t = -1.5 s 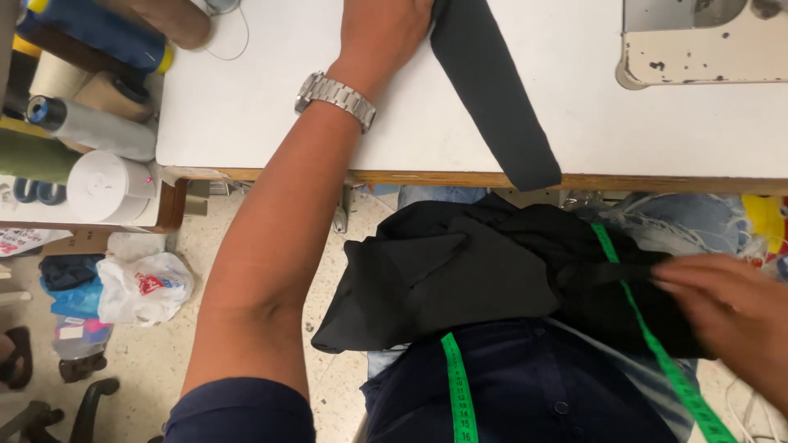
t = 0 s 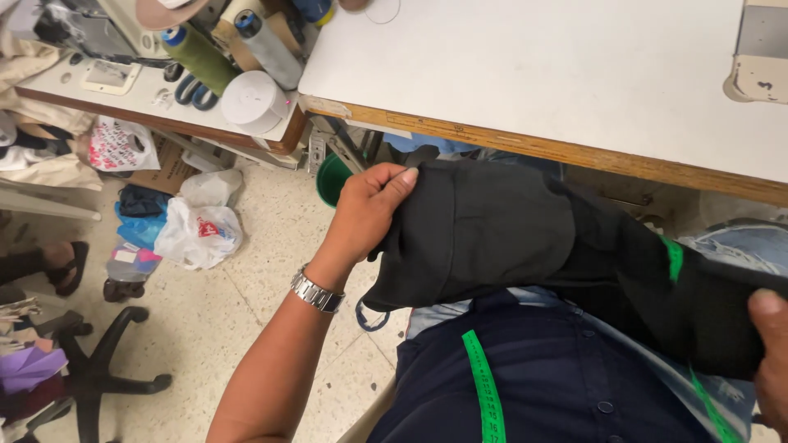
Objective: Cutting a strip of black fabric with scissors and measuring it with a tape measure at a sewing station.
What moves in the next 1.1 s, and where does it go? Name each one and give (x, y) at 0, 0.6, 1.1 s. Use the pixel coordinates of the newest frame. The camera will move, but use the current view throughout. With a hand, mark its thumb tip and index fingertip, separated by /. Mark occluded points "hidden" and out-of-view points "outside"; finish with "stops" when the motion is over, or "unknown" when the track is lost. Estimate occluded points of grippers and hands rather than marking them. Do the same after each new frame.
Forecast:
black fabric garment: (542, 246) (525, 281) (604, 259)
black fabric strip: hidden (566, 285) (765, 216)
left hand: (414, 174)/(416, 190) (593, 232)/(611, 205) (483, 290)/(489, 277)
right hand: (762, 292)/(784, 278) (578, 268)/(565, 264) (760, 205)/(753, 189)

